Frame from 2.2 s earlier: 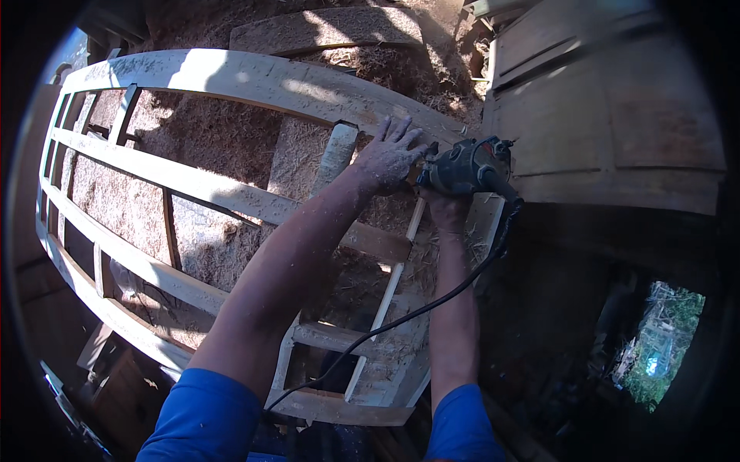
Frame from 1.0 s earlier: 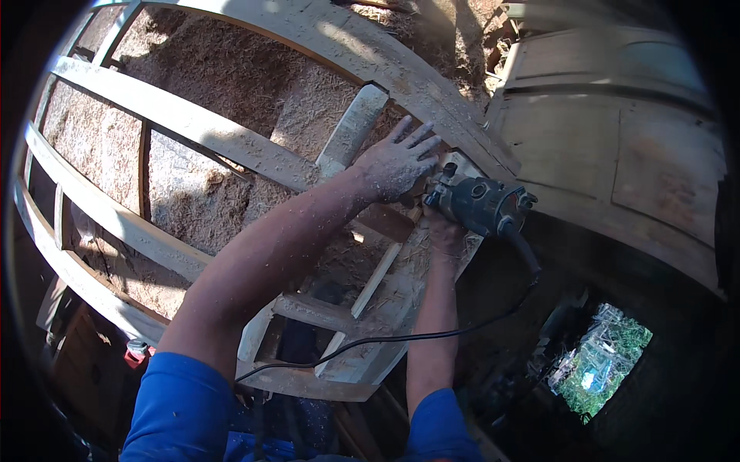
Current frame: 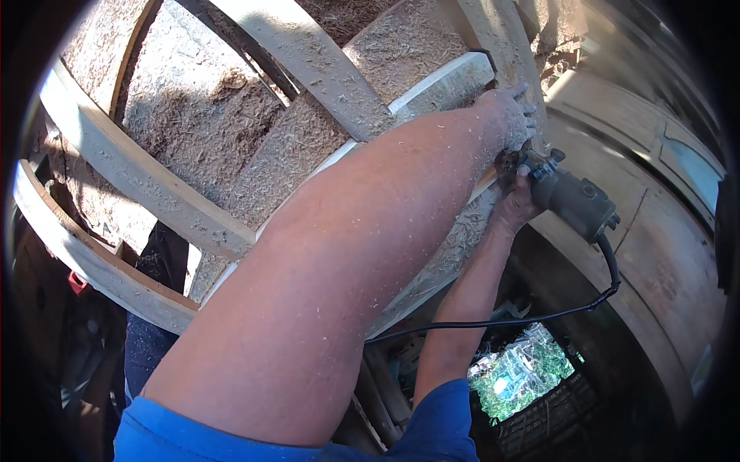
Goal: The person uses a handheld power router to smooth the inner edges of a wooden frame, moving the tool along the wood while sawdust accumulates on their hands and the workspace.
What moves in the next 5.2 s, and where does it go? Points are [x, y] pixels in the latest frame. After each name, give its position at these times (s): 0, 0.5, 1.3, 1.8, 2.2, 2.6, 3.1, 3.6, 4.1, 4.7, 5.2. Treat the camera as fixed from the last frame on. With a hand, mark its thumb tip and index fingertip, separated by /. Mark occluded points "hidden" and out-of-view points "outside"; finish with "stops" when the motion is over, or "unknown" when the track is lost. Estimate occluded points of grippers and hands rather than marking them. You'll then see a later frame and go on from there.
dark green corded trim router: [567, 196] [568, 193] [569, 194] [559, 201] [568, 196] [567, 190] [569, 189] [569, 195] [568, 174] [565, 172] [566, 190]
left hand: [493, 159]/[529, 130] [489, 157]/[527, 128] [492, 159]/[526, 129] [481, 160]/[519, 136] [490, 161]/[522, 132] [491, 155]/[523, 126] [489, 149]/[527, 126] [494, 157]/[527, 127] [480, 142]/[512, 110] [485, 137]/[515, 106] [485, 152]/[519, 121]
right hand: [521, 167]/[545, 160] [520, 163]/[548, 156] [520, 164]/[546, 158] [516, 171]/[544, 168] [520, 164]/[551, 161] [518, 156]/[551, 151] [522, 157]/[551, 154] [523, 162]/[553, 158] [513, 141]/[547, 138] [513, 143]/[545, 140] [518, 157]/[548, 155]

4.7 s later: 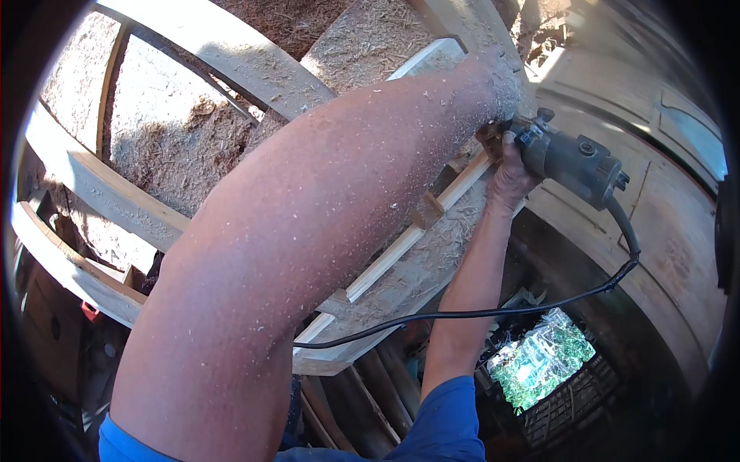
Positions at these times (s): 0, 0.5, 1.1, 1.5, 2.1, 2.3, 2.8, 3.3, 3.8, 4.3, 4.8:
dark green corded trim router: [564, 158] [567, 177] [560, 121] [559, 123] [563, 154] [563, 163] [556, 109] [561, 110] [565, 150] [554, 114] [548, 96]
left hand: [477, 129]/[506, 93] [478, 144]/[511, 109] [449, 99]/[494, 59] [473, 81]/[495, 64] [471, 123]/[507, 93] [471, 126]/[509, 98] [470, 92]/[504, 70] [444, 87]/[490, 49] [473, 105]/[506, 80] [445, 90]/[501, 59] [438, 75]/[485, 40]
right hand: [506, 133]/[540, 126] [513, 147]/[545, 141] [487, 92]/[537, 90] [489, 92]/[536, 90] [502, 124]/[539, 121] [508, 131]/[542, 132] [474, 82]/[524, 77] [485, 79]/[533, 78] [502, 119]/[539, 118] [486, 85]/[525, 84] [464, 69]/[509, 64]

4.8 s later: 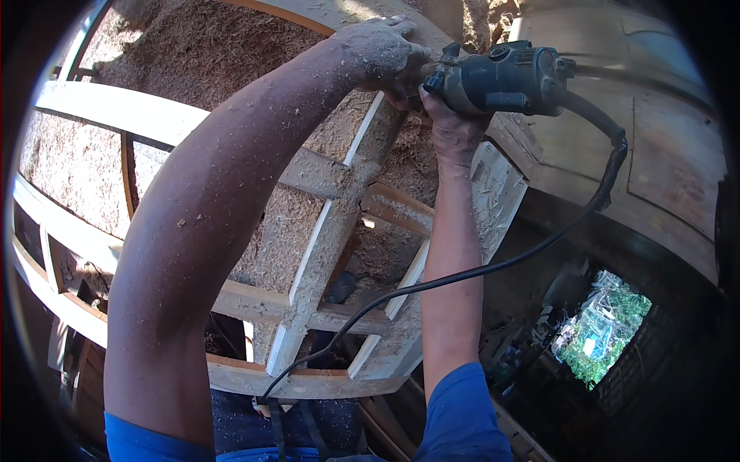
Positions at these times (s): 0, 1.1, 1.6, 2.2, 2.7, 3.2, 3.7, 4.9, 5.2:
dark green corded trim router: [497, 81] [455, 33] [472, 36] [476, 44] [484, 49] [482, 51] [475, 54] [474, 97] [468, 115]
left hand: [396, 102]/[425, 53] [356, 83]/[381, 18] [365, 69]/[387, 26] [371, 77]/[395, 29] [376, 76]/[401, 32] [375, 54]/[396, 35] [372, 62]/[387, 37] [361, 117]/[387, 67] [358, 118]/[383, 75]
right hand: [416, 89]/[450, 68] [364, 56]/[416, 20] [382, 53]/[428, 21] [394, 60]/[435, 31] [401, 63]/[442, 35] [400, 61]/[436, 34] [390, 66]/[433, 35] [381, 109]/[427, 75] [374, 124]/[413, 94]

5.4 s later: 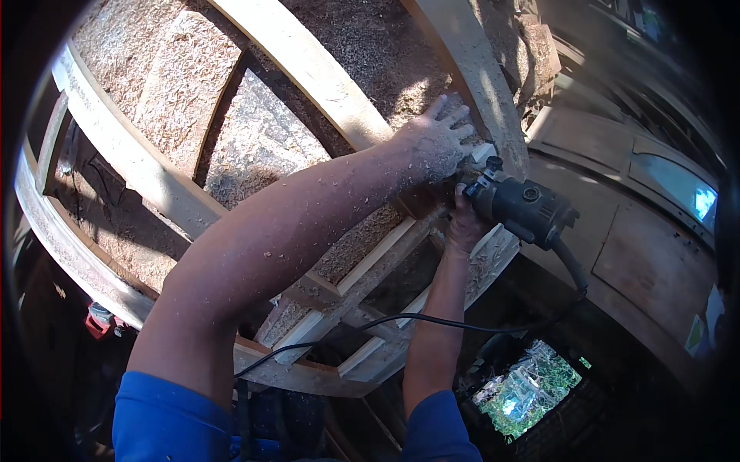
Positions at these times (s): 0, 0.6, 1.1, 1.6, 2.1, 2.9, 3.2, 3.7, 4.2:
dark green corded trim router: [518, 204] [505, 219] [496, 228] [516, 198] [540, 170] [542, 167] [515, 197] [461, 212] [449, 203]
left hand: [444, 171]/[471, 148] [426, 179]/[456, 156] [416, 190]/[447, 161] [439, 149]/[468, 140] [458, 158]/[489, 118] [460, 159]/[490, 117] [436, 176]/[466, 139] [409, 175]/[447, 158] [404, 170]/[437, 156]
right hand: [458, 183]/[488, 174] [442, 198]/[458, 186] [433, 202]/[447, 190] [460, 181]/[467, 168] [475, 150]/[511, 143] [481, 147]/[510, 140] [453, 179]/[465, 167] [430, 195]/[433, 184] [431, 193]/[423, 178]

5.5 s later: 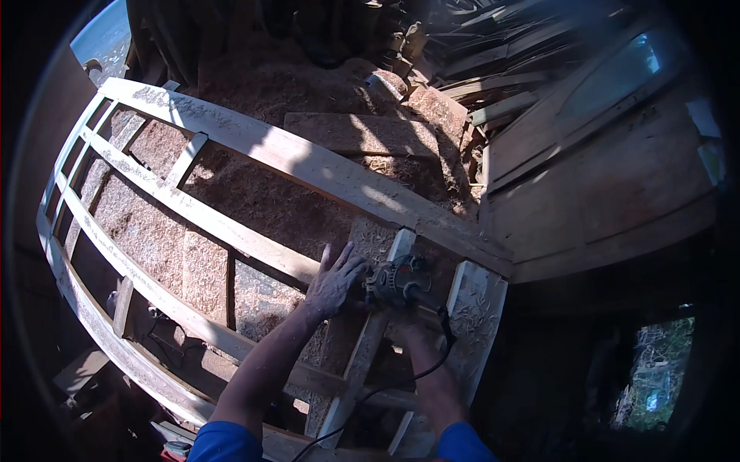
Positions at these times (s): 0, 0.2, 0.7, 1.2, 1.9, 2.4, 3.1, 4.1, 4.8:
dark green corded trim router: [399, 283] [407, 283] [412, 275] [403, 268] [388, 260] [379, 256] [323, 238] [302, 230] [377, 265]
left hand: [370, 301]/[369, 261] [375, 303]/[375, 261] [367, 300]/[362, 257] [356, 295]/[351, 251] [340, 288]/[334, 244] [340, 288]/[331, 240] [315, 284]/[306, 244] [293, 272]/[287, 248] [344, 296]/[341, 248]
right hand: [396, 282]/[380, 275] [403, 286]/[388, 280] [405, 278]/[382, 274] [390, 279]/[369, 276] [382, 270]/[355, 266] [348, 279]/[356, 255] [302, 280]/[330, 232] [292, 265]/[319, 226] [352, 281]/[351, 262]

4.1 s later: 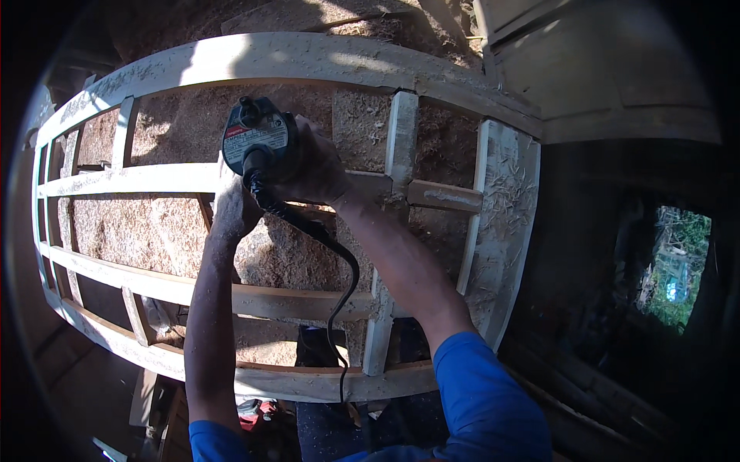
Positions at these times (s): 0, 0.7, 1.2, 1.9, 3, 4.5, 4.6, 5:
dark green corded trim router: [261, 141] [367, 150] [357, 103] [394, 57] [418, 68] [316, 53] [319, 52] [328, 56]
left hand: [273, 193]/[257, 168] [339, 199]/[316, 144] [182, 200]/[163, 163] [347, 116]/[343, 60] [372, 119]/[374, 69] [292, 114]/[297, 57] [295, 115]/[301, 59] [301, 116]/[307, 61]
right hand: [261, 188]/[273, 129] [345, 178]/[333, 156] [304, 129]/[340, 94] [351, 101]/[362, 65] [382, 103]/[370, 89] [283, 94]/[314, 62] [289, 99]/[317, 58] [297, 109]/[315, 70]

